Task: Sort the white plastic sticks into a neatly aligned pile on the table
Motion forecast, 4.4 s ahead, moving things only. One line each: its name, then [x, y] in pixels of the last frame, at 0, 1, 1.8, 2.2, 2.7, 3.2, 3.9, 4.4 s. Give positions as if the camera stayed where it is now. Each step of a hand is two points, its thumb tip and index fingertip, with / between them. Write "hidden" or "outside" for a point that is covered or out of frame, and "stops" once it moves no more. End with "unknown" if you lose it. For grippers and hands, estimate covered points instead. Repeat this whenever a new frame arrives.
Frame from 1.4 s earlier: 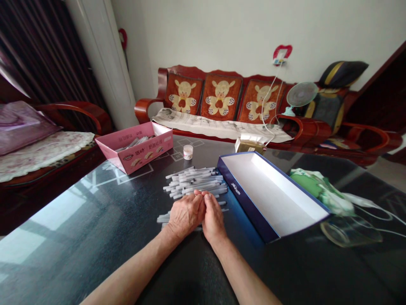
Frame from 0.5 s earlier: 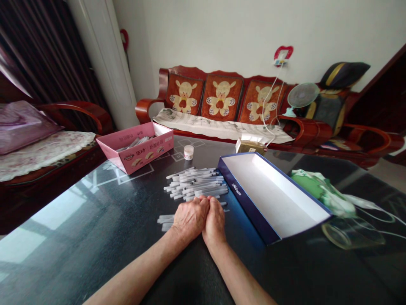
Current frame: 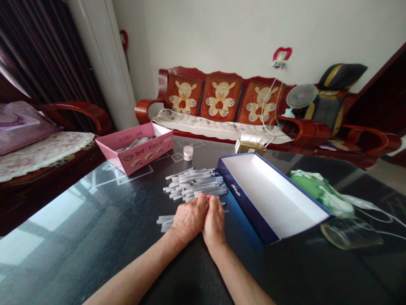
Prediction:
white plastic stick (pen barrel): hidden [170, 226] [161, 225] [160, 231] [178, 181] [185, 191] [172, 190] [174, 190]
left hand: [207, 205]/[205, 203] [206, 207]/[208, 202] [198, 203]/[203, 194] [184, 190]/[186, 182] [183, 178]/[183, 180] [195, 196]/[197, 193] [192, 193]/[192, 188] [191, 193]/[193, 184]
right hand: [213, 195]/[205, 198] [216, 193]/[208, 195] [211, 192]/[207, 189] [189, 203]/[187, 204] [192, 205]/[190, 202] [206, 199]/[201, 197] [209, 197]/[205, 196] [204, 206]/[200, 202]

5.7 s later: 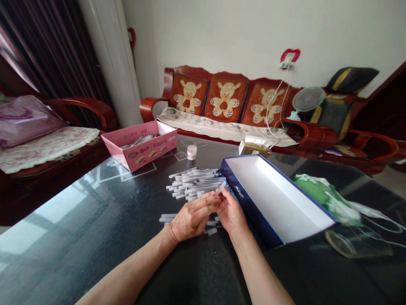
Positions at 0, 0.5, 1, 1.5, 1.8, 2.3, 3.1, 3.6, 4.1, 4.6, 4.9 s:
white plastic stick (pen barrel): [214, 194] [201, 191] [200, 194] [210, 199] [212, 202] [215, 208] [180, 187] [182, 184] [191, 202] hidden hidden
left hand: [206, 213]/[221, 210] [200, 195]/[203, 189] [201, 197]/[203, 189] [203, 207]/[207, 197] [208, 211]/[210, 209] [211, 216]/[213, 219] [185, 179]/[184, 179] [187, 181]/[187, 180] [197, 200]/[201, 198] [200, 210]/[201, 211] [193, 192]/[193, 197]
right hand: [222, 187]/[220, 189] [219, 190]/[221, 188] [213, 190]/[210, 189] [218, 192]/[212, 192] [221, 196]/[214, 195] [229, 190]/[223, 188] [210, 207]/[203, 203] [206, 209]/[202, 211] [224, 196]/[220, 196] [230, 195]/[225, 194] [230, 196]/[225, 194]

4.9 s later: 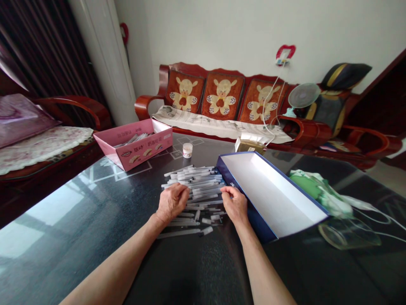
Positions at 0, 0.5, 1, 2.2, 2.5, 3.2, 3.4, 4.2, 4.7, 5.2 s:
white plastic stick (pen barrel): hidden hidden hidden [183, 188] [184, 194] [181, 196] [181, 197] [181, 196] [181, 194] [182, 193]
left hand: [188, 190]/[188, 195] [178, 180]/[179, 185] [181, 183]/[182, 184] [193, 192]/[196, 184] [196, 196]/[201, 189] [199, 197]/[197, 194] stops
right hand: [225, 193]/[220, 191] [216, 204]/[211, 202] [217, 197]/[213, 194] [210, 187]/[208, 189] [206, 189]/[203, 193] [203, 192]/[201, 195] [204, 193]/[201, 194] stops

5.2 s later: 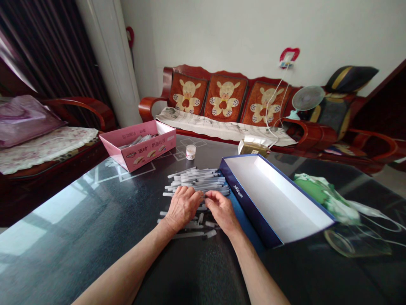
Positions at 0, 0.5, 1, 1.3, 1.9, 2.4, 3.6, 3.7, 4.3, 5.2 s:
white plastic stick (pen barrel): [185, 195] [186, 195] [186, 195] [186, 195] [186, 196] [187, 193] [180, 194] [180, 194] [173, 191] [214, 202]
left hand: [202, 198]/[202, 196] [202, 199]/[202, 197] [203, 199]/[202, 197] [203, 199]/[202, 198] [202, 199]/[202, 197] [198, 198]/[205, 192] [200, 197]/[198, 195] [200, 197]/[199, 195] [193, 191]/[194, 185] [221, 229]/[231, 225]
right hand: [206, 198]/[205, 195] [206, 197]/[205, 197] [207, 196]/[205, 196] [209, 193]/[207, 203] [208, 196]/[206, 198] [209, 201]/[207, 203] [209, 197]/[204, 193] [209, 197]/[203, 195] [215, 201]/[210, 200] [209, 198]/[207, 188]

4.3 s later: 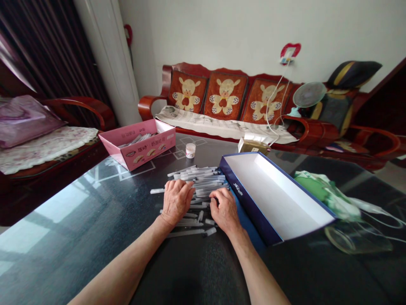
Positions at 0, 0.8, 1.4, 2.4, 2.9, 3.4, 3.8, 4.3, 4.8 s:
white plastic stick (pen barrel): [173, 190] [213, 200] [195, 185] [197, 195] [196, 193] hidden hidden hidden hidden
left hand: [193, 189]/[193, 183] [221, 227]/[231, 223] [185, 186]/[190, 180] [202, 197]/[204, 192] [202, 197]/[202, 193] [203, 199]/[203, 195] [209, 203]/[209, 204] [209, 205]/[210, 202] [207, 200]/[207, 200]
right hand: [215, 199]/[210, 199] [208, 196]/[206, 187] [217, 192]/[211, 187] [209, 191]/[207, 192] [207, 192]/[204, 189] [210, 190]/[204, 187] [215, 194]/[206, 190] [216, 192]/[207, 196] [212, 191]/[205, 192]

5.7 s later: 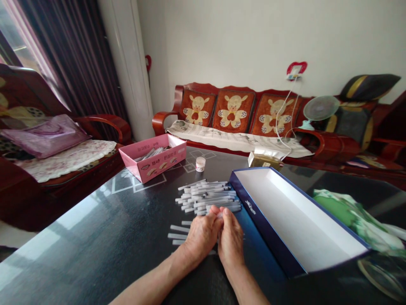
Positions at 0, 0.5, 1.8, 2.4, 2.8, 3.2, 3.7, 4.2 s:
white plastic stick (pen barrel): hidden hidden hidden hidden hidden [221, 217] [198, 199] hidden
left hand: [220, 218]/[220, 225] [224, 216]/[219, 233] [226, 219]/[221, 236] [225, 219]/[222, 232] [227, 217]/[225, 236] [227, 215]/[227, 228] [198, 201]/[202, 197] [201, 215]/[205, 215]
right hand: [226, 208]/[217, 208] [226, 207]/[219, 206] [228, 209]/[220, 207] [227, 207]/[219, 207] [228, 209]/[221, 211] [247, 200]/[240, 198] [220, 221]/[216, 222] [223, 218]/[219, 219]

